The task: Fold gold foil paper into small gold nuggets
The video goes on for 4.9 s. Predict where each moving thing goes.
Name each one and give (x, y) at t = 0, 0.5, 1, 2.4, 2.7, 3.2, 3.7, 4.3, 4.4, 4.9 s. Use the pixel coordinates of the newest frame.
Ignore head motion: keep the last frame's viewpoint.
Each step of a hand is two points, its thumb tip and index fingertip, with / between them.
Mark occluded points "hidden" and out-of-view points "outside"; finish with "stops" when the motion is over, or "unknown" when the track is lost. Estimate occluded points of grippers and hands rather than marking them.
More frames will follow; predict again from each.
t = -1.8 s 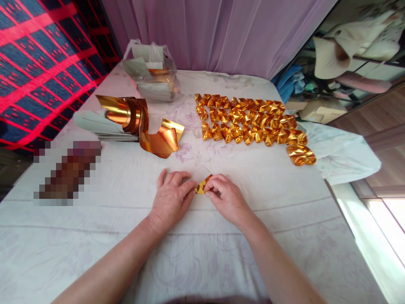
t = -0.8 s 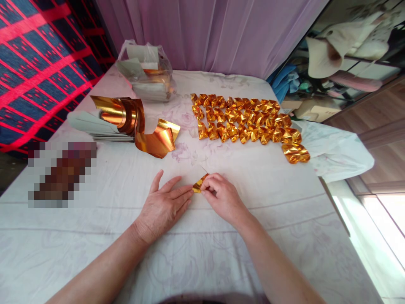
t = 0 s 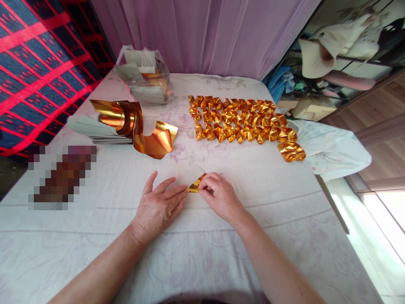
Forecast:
left hand: (183, 196)/(189, 195) (182, 196)/(187, 192) (190, 200)/(195, 192) (188, 197)/(193, 183) (188, 197)/(191, 185) (187, 196)/(189, 189) (186, 196)/(188, 189) (186, 195)/(189, 187) stops
right hand: (204, 190)/(199, 193) (204, 190)/(199, 192) (205, 190)/(199, 191) (213, 185)/(200, 178) (210, 185)/(200, 180) (205, 190)/(197, 185) (211, 190)/(202, 179) (207, 189)/(196, 184) (205, 189)/(195, 185) (206, 190)/(192, 185)

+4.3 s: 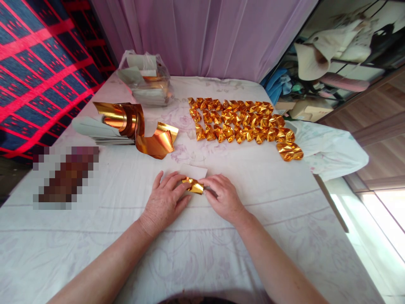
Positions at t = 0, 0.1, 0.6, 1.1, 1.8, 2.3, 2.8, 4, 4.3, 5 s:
left hand: (187, 194)/(190, 186) (187, 194)/(190, 186) (187, 194)/(189, 185) (186, 194)/(190, 183) (188, 192)/(191, 184) (189, 193)/(191, 183) (186, 193)/(191, 187) (190, 188)/(188, 193) stops
right hand: (207, 188)/(197, 183) (206, 188)/(196, 185) (206, 189)/(193, 184) (205, 188)/(194, 182) (202, 190)/(192, 185) (199, 190)/(196, 192) (198, 191)/(196, 193) (200, 187)/(200, 191) stops

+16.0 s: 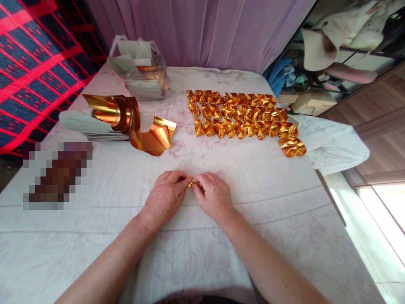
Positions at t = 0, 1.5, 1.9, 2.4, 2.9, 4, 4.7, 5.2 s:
left hand: (186, 185)/(194, 180) (185, 187)/(190, 183) (181, 186)/(187, 182) (184, 186)/(189, 180) (183, 185)/(190, 177) (179, 200)/(186, 186) (181, 201)/(190, 187) (179, 200)/(187, 189)
right hand: (196, 183)/(195, 187) (201, 183)/(195, 183) (202, 183)/(194, 183) (195, 198)/(191, 186) stops

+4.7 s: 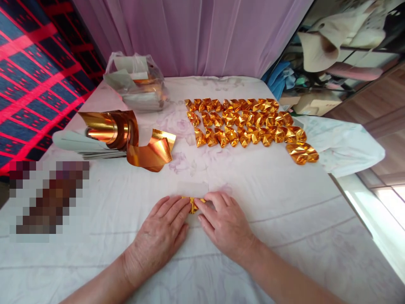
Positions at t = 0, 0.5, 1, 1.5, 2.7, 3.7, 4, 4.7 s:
left hand: (185, 222)/(194, 205) (183, 221)/(191, 207) (185, 221)/(191, 205) (179, 222)/(188, 212) (181, 214)/(186, 204) (179, 212)/(186, 208) (181, 211)/(186, 208) (181, 209)/(184, 209)
right hand: (200, 214)/(194, 200) (201, 214)/(194, 200) (201, 214)/(194, 200) (205, 212)/(197, 206) (204, 217)/(194, 212) (202, 213)/(196, 205) (203, 209)/(197, 205) (203, 203)/(200, 206)

